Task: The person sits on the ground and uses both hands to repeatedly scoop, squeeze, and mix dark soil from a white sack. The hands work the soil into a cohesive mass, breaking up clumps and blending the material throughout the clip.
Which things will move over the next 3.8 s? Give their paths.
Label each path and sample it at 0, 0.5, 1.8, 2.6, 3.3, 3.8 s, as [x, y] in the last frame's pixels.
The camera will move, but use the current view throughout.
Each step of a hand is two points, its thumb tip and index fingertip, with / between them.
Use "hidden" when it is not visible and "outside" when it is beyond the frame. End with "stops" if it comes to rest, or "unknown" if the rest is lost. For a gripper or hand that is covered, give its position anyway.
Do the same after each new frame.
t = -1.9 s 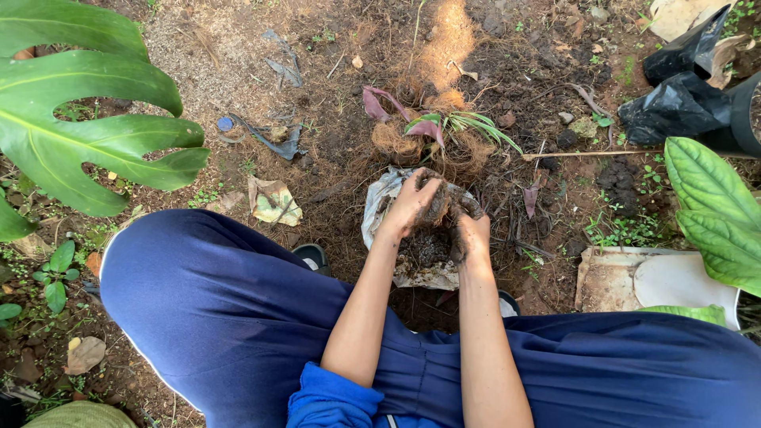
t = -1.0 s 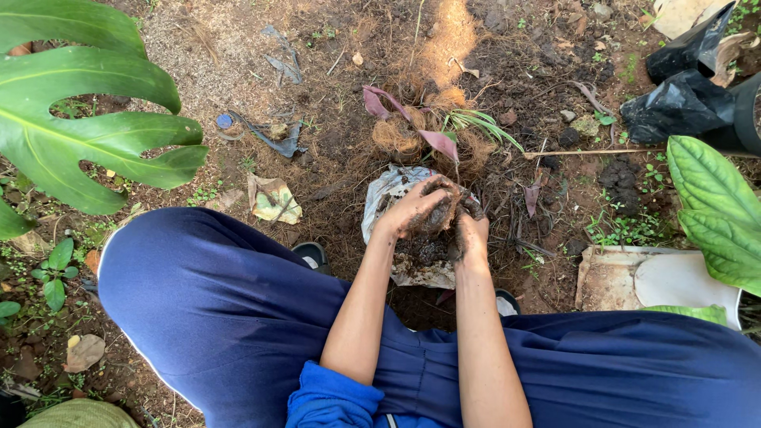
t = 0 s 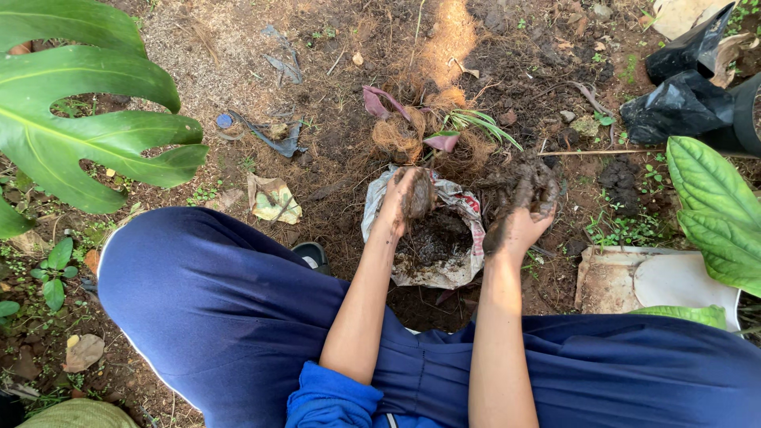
mud ball with pink-leaved seedling: [419, 194] [425, 190] [432, 184] [430, 185] [431, 188] [434, 182]
left hand: [418, 167]/[420, 170] [413, 158]/[423, 158] [414, 159]/[434, 153] [412, 150]/[443, 150] [415, 151]/[443, 154] [421, 155]/[436, 156]
right hand: [529, 179]/[546, 178] [443, 191]/[436, 175] [438, 194]/[468, 158] [432, 195]/[460, 154] [435, 204]/[474, 159] [444, 203]/[451, 196]

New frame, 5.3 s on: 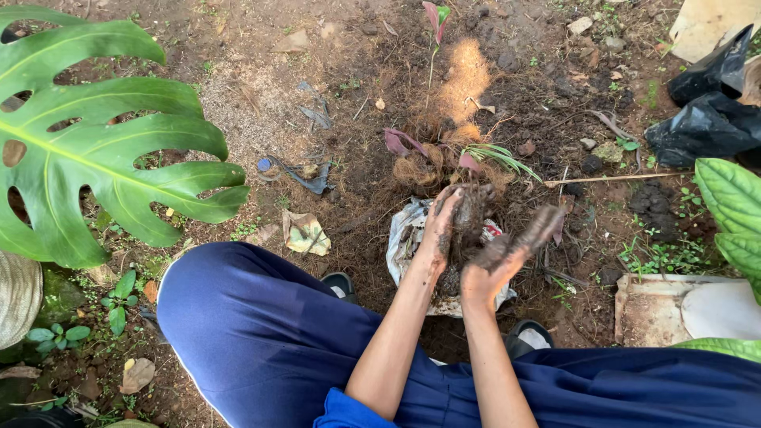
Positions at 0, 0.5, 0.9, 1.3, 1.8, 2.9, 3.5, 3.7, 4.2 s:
mud ball with pink-leaved seedling: [468, 214] [471, 216] [469, 221] [459, 219] [450, 211] [445, 211] [450, 216] [451, 214] [455, 219]
left hand: [457, 196]/[461, 189] [446, 191]/[463, 183] [446, 189]/[451, 200] [445, 188]/[461, 184] [429, 184]/[437, 182] [422, 182]/[457, 181] [439, 187]/[461, 182] [427, 184]/[465, 186] [437, 190]/[457, 209]
right hand: [476, 232]/[506, 198] [456, 222]/[502, 187] [478, 218]/[494, 193] [487, 238]/[502, 188] [453, 225]/[483, 191] [489, 241]/[514, 199] [487, 227]/[502, 187] [489, 232]/[492, 184] [476, 222]/[463, 193]

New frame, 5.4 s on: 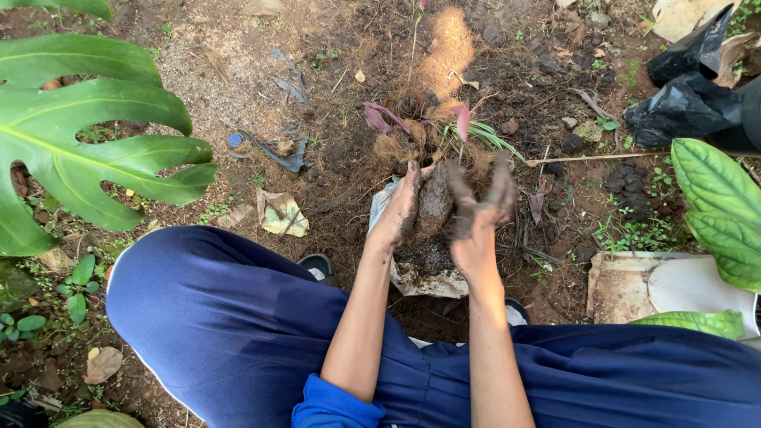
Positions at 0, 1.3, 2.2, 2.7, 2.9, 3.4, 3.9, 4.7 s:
mud ball with pink-leaved seedling: [435, 200] [455, 190] [460, 194] [463, 190] [468, 186] [424, 193] [415, 203] [407, 198]
left hand: [408, 165]/[432, 168] [435, 178]/[459, 147] [463, 189]/[470, 151] [471, 198]/[474, 150] [467, 197]/[462, 144] [397, 168]/[424, 159] [403, 173]/[406, 179] [392, 168]/[401, 174]
right hand: [479, 206]/[468, 158] [439, 208]/[455, 181] [443, 207]/[459, 182] [451, 206]/[466, 180] [453, 201]/[470, 179] [476, 191]/[488, 157] [481, 199]/[466, 185] [431, 263]/[462, 233]

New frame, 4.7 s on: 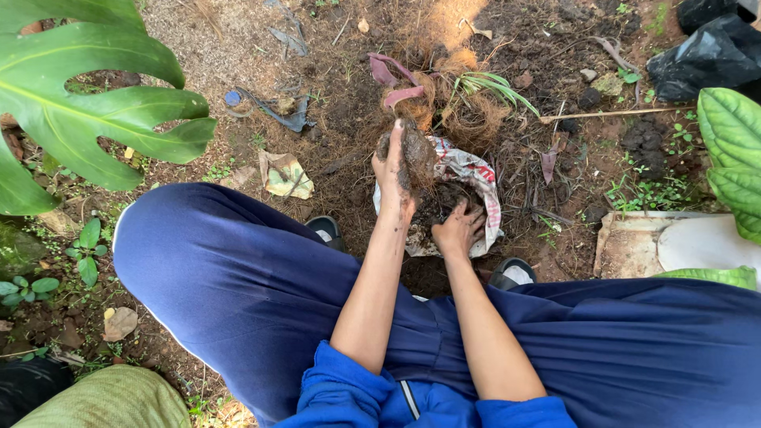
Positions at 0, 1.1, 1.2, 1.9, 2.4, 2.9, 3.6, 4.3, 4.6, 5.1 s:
mud ball with pink-leaved seedling: [414, 157] [404, 162] [406, 161] [412, 160] [415, 159] [414, 159] [421, 160] [442, 165] [440, 166] [429, 163]
left hand: [398, 126]/[407, 132] [386, 130]/[390, 135] [387, 133]/[385, 141] [392, 130]/[400, 134] [396, 128]/[404, 135] [395, 130]/[402, 132] [405, 129]/[419, 131] [422, 140]/[433, 138] [412, 136]/[437, 132] [408, 135]/[427, 128]
right hand: [436, 225]/[468, 195] [394, 222]/[400, 195] [396, 228]/[405, 207] [453, 184]/[446, 200] [450, 184]/[436, 195] [473, 178]/[450, 194] [493, 159]/[479, 159] [510, 163]/[496, 111] [506, 175]/[510, 125] [517, 175]/[526, 130]

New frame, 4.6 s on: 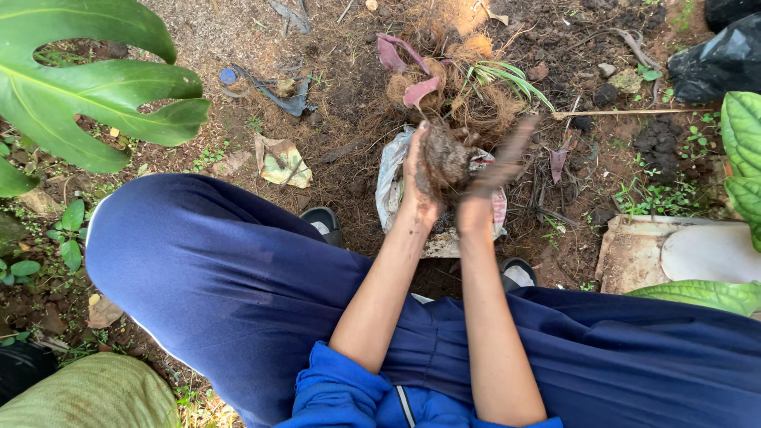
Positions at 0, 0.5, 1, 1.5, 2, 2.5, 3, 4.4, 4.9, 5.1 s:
mud ball with pink-leaved seedling: [445, 159] [434, 156] [463, 170] [472, 177] [475, 161] [474, 164] [469, 160] [441, 150] stops
left hand: [418, 127]/[444, 123] [414, 125]/[434, 119] [460, 137]/[461, 135] [475, 143]/[479, 144] [452, 129]/[461, 129] [468, 143]/[477, 141] [458, 135]/[464, 139] [412, 120]/[417, 124] [407, 122]/[418, 123] [403, 120]/[420, 120]
right hand: [515, 174]/[522, 120] [527, 174]/[538, 126] [550, 169]/[529, 111] [558, 157]/[554, 119] [553, 163]/[516, 123] [535, 160]/[522, 131] [558, 164]/[525, 123] [457, 205]/[472, 191] [451, 205]/[471, 188] [439, 212]/[459, 185]

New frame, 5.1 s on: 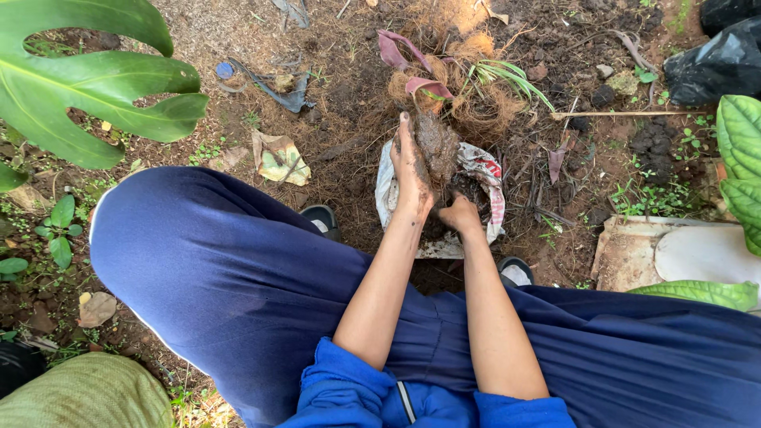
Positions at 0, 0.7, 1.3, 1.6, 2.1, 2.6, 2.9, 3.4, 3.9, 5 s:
mud ball with pink-leaved seedling: [434, 149] [431, 150] [431, 154] [430, 158] [428, 162] [442, 178] [442, 179] [443, 185] [430, 176] [453, 171]
left hand: [402, 117]/[418, 118] [398, 121]/[412, 121] [403, 121]/[426, 123] [406, 127]/[425, 129] [420, 127]/[434, 128] [443, 144]/[439, 145] [444, 145]/[447, 146] [445, 152]/[435, 151] [425, 140]/[434, 149] [432, 136]/[431, 137]
right hand: [435, 211]/[455, 184] [428, 199]/[443, 185] [446, 183]/[448, 177] [448, 182]/[456, 170] [445, 186]/[451, 168] [464, 183]/[466, 166] [465, 178]/[469, 164] [500, 172]/[508, 178] [533, 148]/[520, 141] [519, 146]/[516, 138]

